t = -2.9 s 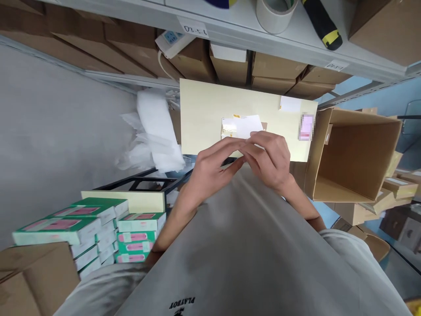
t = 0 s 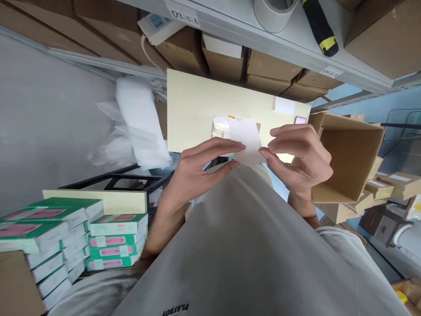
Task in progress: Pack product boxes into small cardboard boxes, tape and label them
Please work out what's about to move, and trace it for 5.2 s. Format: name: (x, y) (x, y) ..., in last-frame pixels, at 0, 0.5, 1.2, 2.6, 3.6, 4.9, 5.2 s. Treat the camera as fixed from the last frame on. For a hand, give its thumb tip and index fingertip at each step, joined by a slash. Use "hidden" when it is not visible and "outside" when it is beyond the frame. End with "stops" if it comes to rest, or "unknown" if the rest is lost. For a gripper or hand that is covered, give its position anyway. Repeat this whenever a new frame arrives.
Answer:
white adhesive label: (245, 140) (245, 137) (239, 139) (244, 138) (229, 150) (267, 117) (257, 127)
small taped cardboard box: (235, 130) (235, 130) (235, 130) (235, 130) (235, 130) hidden (236, 142)
left hand: (240, 161)/(247, 151) (237, 157)/(245, 148) (232, 161)/(245, 152) (219, 143)/(217, 130) (222, 134)/(220, 137) unknown
right hand: (264, 157)/(265, 155) (260, 137)/(254, 144) (230, 155)/(226, 152) (264, 127)/(265, 131) (239, 155)/(238, 157) (280, 125)/(275, 129) (269, 131)/(269, 136)

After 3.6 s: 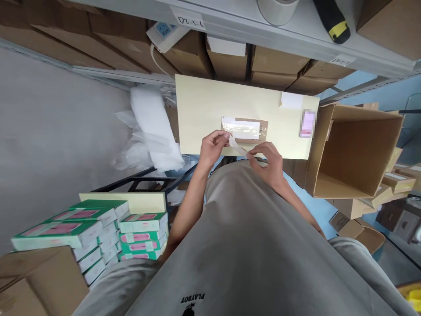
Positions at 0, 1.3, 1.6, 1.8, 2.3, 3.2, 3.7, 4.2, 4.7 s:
white adhesive label: (239, 148) (275, 113) (264, 123) (272, 123) (265, 126) (252, 131) (250, 132) stops
right hand: (250, 153)/(249, 155) (289, 120)/(283, 125) (277, 127)/(277, 132) (280, 126)/(278, 130) (273, 130)/(273, 133) (267, 132)/(268, 135) (264, 131)/(264, 133) stops

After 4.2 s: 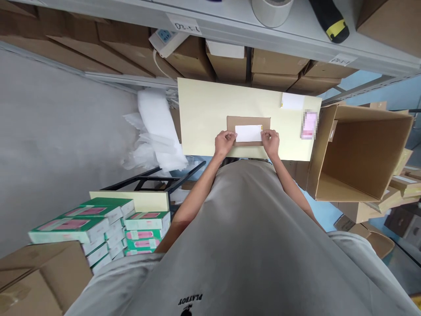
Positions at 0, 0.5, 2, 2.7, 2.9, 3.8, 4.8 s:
small taped cardboard box: (248, 132) (248, 132) (248, 132) (248, 132) (248, 132) (247, 133) (295, 154)
left hand: (236, 135)/(235, 136) (236, 134)/(236, 136) (239, 135)/(235, 136) (250, 144)/(241, 130) (249, 143)/(236, 129) unknown
right hand: (262, 133)/(262, 135) (262, 132)/(262, 135) (249, 131)/(252, 119) (252, 144)/(256, 129) (256, 146)/(255, 133) (258, 146)/(262, 137) (298, 161)/(297, 158)

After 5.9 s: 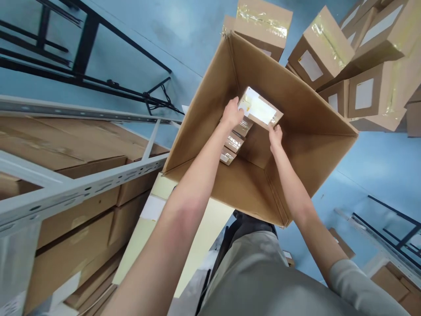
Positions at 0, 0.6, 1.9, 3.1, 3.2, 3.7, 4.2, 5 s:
small taped cardboard box: (260, 108) (230, 133) hidden hidden hidden hidden hidden hidden
green and pink product box: outside outside outside outside outside outside (220, 314) (204, 308)
left hand: (241, 110)/(240, 100) (203, 227)/(209, 219) outside outside outside outside outside outside
right hand: (270, 124)/(274, 123) (242, 170)/(244, 160) outside outside outside outside outside outside

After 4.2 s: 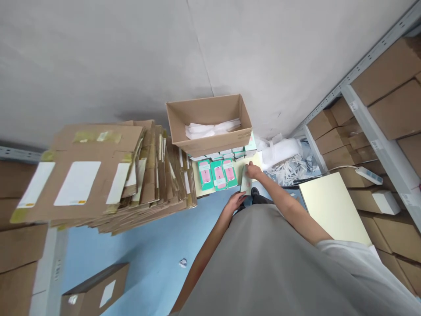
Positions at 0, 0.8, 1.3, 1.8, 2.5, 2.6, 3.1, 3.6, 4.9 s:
green and pink product box: (247, 180) (281, 195) (278, 190) (276, 189) (321, 215) (327, 217) (352, 232) (365, 243) (370, 225)
left hand: (248, 192)/(245, 191) (255, 174)/(251, 171) (244, 162)/(237, 158) unknown
right hand: (247, 173)/(246, 168) (282, 187)/(288, 180) (278, 184)/(285, 176) (278, 182)/(285, 176) (324, 210)/(323, 213) (330, 212)/(327, 214) (349, 236)/(338, 233) (348, 244)/(344, 241) (358, 229)/(362, 226)

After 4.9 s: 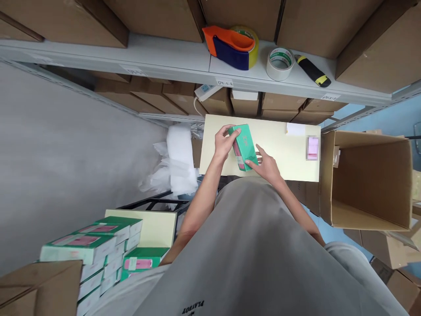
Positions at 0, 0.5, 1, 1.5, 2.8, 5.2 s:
green and pink product box: (243, 147) (253, 148) (249, 145) (244, 140) (253, 147) (250, 155)
right hand: (244, 161)/(252, 145) (258, 155)/(254, 145) (255, 153)/(248, 145) (241, 135)/(255, 113) (257, 133)/(258, 123) unknown

